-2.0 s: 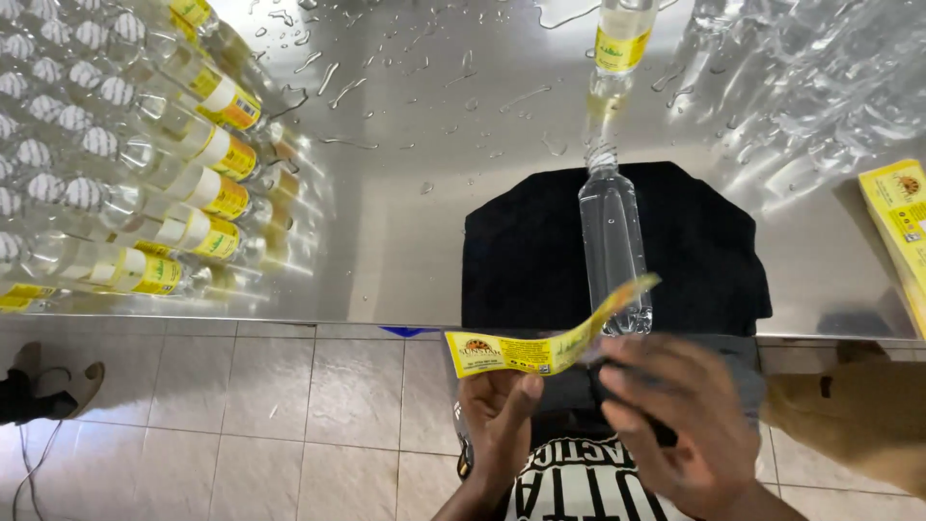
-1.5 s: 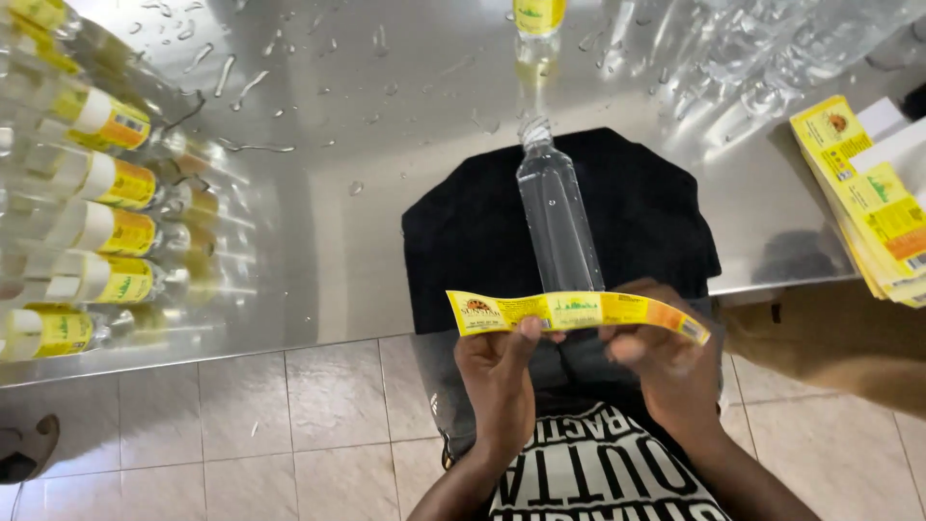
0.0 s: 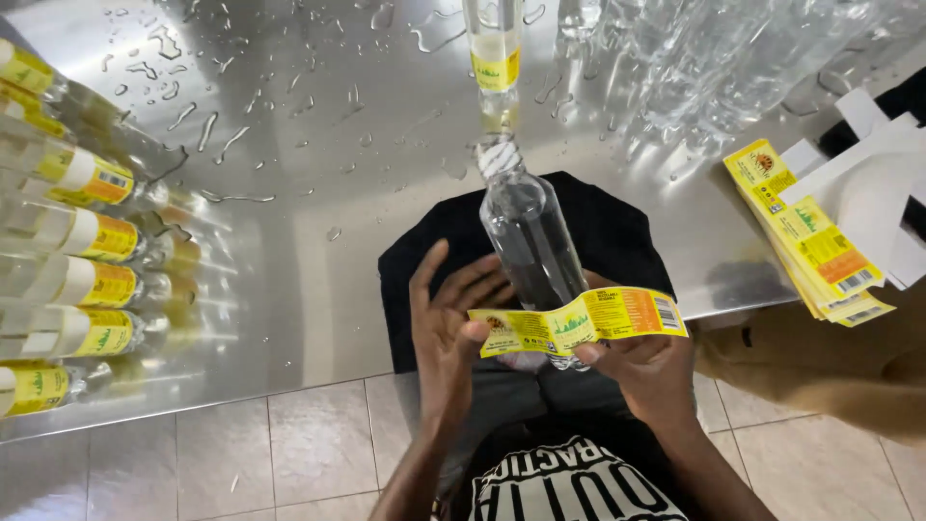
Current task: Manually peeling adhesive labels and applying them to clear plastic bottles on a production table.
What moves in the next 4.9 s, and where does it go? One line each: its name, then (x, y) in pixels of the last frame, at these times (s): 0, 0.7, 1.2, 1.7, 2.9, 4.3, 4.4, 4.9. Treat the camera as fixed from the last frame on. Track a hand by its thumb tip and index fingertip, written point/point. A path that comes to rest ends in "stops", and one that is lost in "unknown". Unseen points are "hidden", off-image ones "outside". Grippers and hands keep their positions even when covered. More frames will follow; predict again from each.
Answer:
clear plastic bottle with white cap: (532, 249) (484, 291) (459, 270) (354, 344) outside outside outside outside
yellow adhesive label: (573, 326) (498, 357) (395, 339) hidden (1, 376) (9, 362) (13, 361) (5, 352)
clear bottle with yellow label: (493, 41) (493, 41) (493, 41) (493, 41) (21, 176) (26, 159) (20, 155) (18, 100)
left hand: (481, 330)/(442, 243) (520, 338)/(459, 260) (447, 364)/(390, 366) (413, 325)/(368, 301) (113, 315)/outside (135, 304)/outside (129, 304)/outside (122, 302)/outside
right hand: (580, 350)/(600, 292) (499, 332)/(534, 246) (456, 307)/(466, 242) (427, 282)/(417, 192) (104, 220)/(76, 141) (78, 237)/(72, 126) (75, 225)/(74, 128) (64, 169)/(65, 82)

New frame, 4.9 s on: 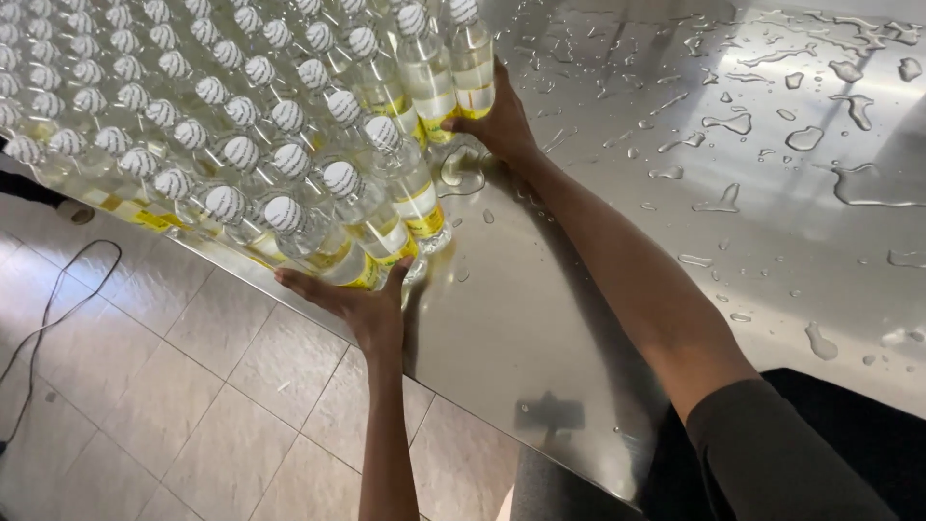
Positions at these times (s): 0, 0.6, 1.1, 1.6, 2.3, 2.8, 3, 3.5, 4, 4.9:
clear plastic bottle with white cap: (313, 245) (311, 233) (317, 245) (353, 281) stops
yellow adhesive label: (347, 269) (346, 261) (352, 270) (370, 298) stops
clear bottle with yellow label: (470, 61) (459, 55) (466, 35) (466, 35) (466, 35) (466, 35) (466, 35) hidden hidden hidden
clear bottle with yellow label: (425, 77) (420, 66) (422, 46) (422, 46) (422, 46) (422, 46) (422, 46) hidden hidden hidden
left hand: (406, 258)/(281, 275) (406, 259)/(280, 275) (405, 260)/(280, 277) (402, 252)/(284, 281) outside outside/(887, 481) (829, 493)/(837, 448) (829, 511)/(838, 472) outside/(846, 488) outside
right hand: (438, 123)/(486, 54) (429, 91)/(469, 28) (471, 101)/(502, 29) (743, 214)/(726, 186) outside outside outside outside outside outside

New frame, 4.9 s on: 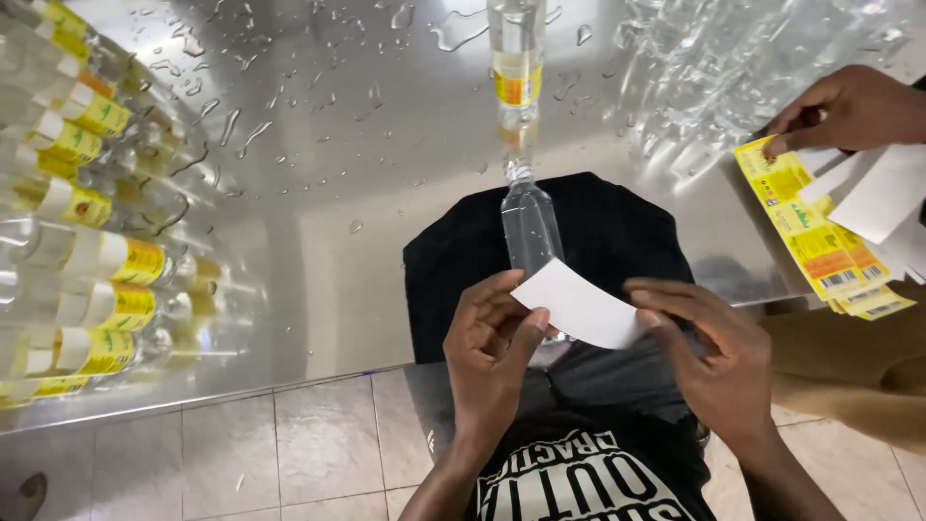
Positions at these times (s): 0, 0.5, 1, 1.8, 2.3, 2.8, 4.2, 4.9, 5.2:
yellow adhesive label: (579, 305) (584, 329) (637, 341) (575, 341) (588, 371) (613, 371) (614, 333) (509, 321) (550, 321)
left hand: (546, 318)/(522, 277) (561, 328)/(555, 315) (604, 342)/(608, 334) (542, 328)/(538, 317) (576, 349)/(577, 323) (587, 465)/(571, 371) (320, 389)/(307, 391) (478, 332)/(452, 299) (504, 324)/(490, 314)
right hand: (647, 317)/(645, 305) (573, 344)/(569, 313) (611, 346)/(605, 322) (795, 294)/(763, 273) (633, 367)/(617, 336) (585, 420)/(575, 403) (706, 327)/(694, 308) (717, 340)/(702, 305) (612, 404)/(619, 350)

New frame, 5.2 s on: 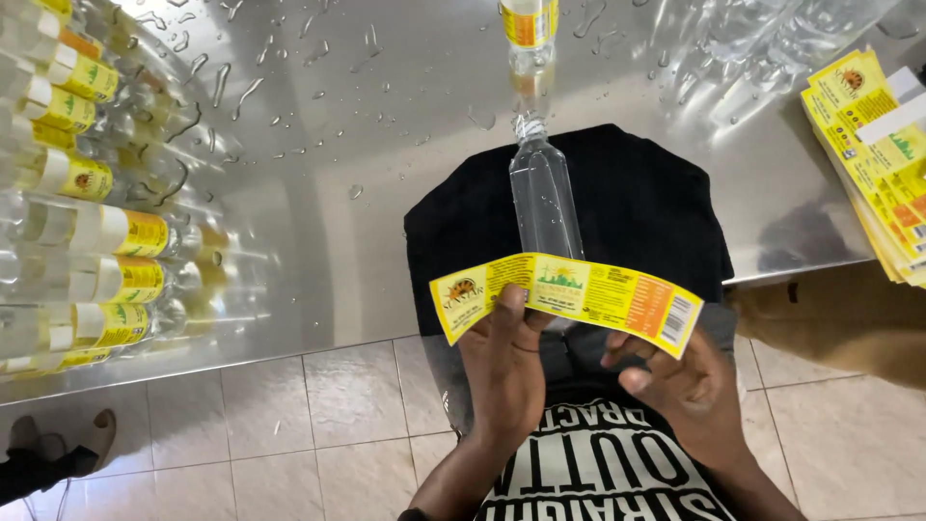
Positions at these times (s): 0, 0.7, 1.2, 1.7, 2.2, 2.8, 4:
clear plastic bottle with white cap: (546, 205) (551, 215) (555, 218) (531, 229) (509, 252) (526, 187) (94, 95)
yellow adhesive label: (564, 289) (570, 269) (570, 268) (594, 305) (551, 317) (468, 272) (134, 134)
left hand: (513, 294)/(500, 282) (532, 270)/(508, 249) (538, 268)/(520, 241) (517, 286)/(476, 204) (557, 294)/(507, 225) (496, 299)/(416, 287) (286, 289)/(245, 288)
right hand: (628, 375)/(639, 318) (609, 284)/(622, 272) (591, 279)/(596, 257) (585, 338)/(615, 265) (547, 342)/(599, 242) (511, 256)/(542, 182) (100, 138)/(99, 80)

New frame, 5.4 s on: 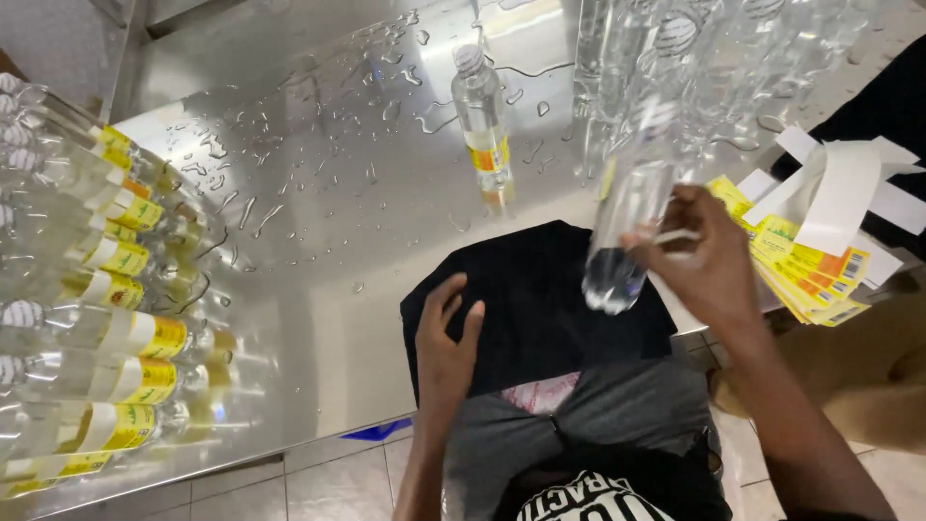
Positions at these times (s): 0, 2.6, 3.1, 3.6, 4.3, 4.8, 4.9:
clear bottle with yellow label: (482, 119) (87, 244) hidden hidden hidden hidden hidden
clear plastic bottle with white cap: (631, 214) (507, 306) stops
yellow adhesive label: hidden hidden (570, 352) (575, 363) (585, 336) (505, 380) (523, 390)
white backing paper strip: hidden hidden hidden hidden (627, 374) (536, 431) (551, 403)
left hand: (479, 300)/(463, 274) (53, 211)/(32, 197) (517, 345)/(513, 309) (545, 353)/(531, 344) (453, 415)/(500, 359) (489, 378)/(487, 360) (508, 383)/(505, 366)

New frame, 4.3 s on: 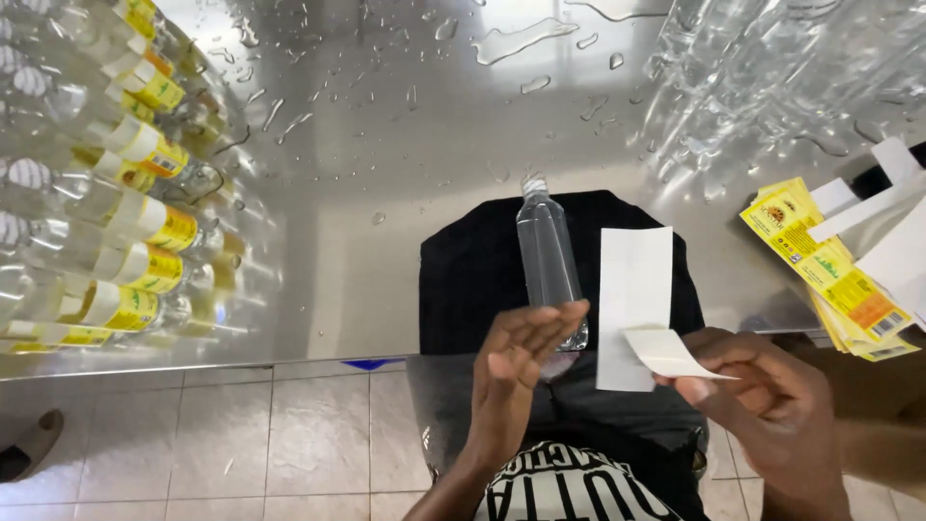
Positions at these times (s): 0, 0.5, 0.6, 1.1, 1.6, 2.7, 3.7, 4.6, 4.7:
yellow adhesive label: (634, 307) (546, 335) (564, 348) (565, 362) (466, 393) (559, 363) (566, 307) (573, 307) (590, 315)
white backing paper strip: (671, 355) (569, 392) (592, 367) (599, 356) (438, 422) hidden hidden hidden hidden
left hand: (499, 359)/(550, 312) (531, 330)/(529, 311) (550, 338)/(548, 320) (514, 444)/(533, 377) (383, 396)/(416, 372) (537, 406)/(517, 374) (534, 310)/(514, 292) (534, 318)/(515, 304) (513, 317)/(502, 286)
right hand: (682, 385)/(694, 371) (628, 439)/(609, 392) (672, 378)/(664, 323) (625, 376)/(631, 372) (496, 437)/(480, 421) (557, 458)/(531, 401) (603, 316)/(614, 304) (571, 355)/(617, 302) (581, 361)/(628, 299)

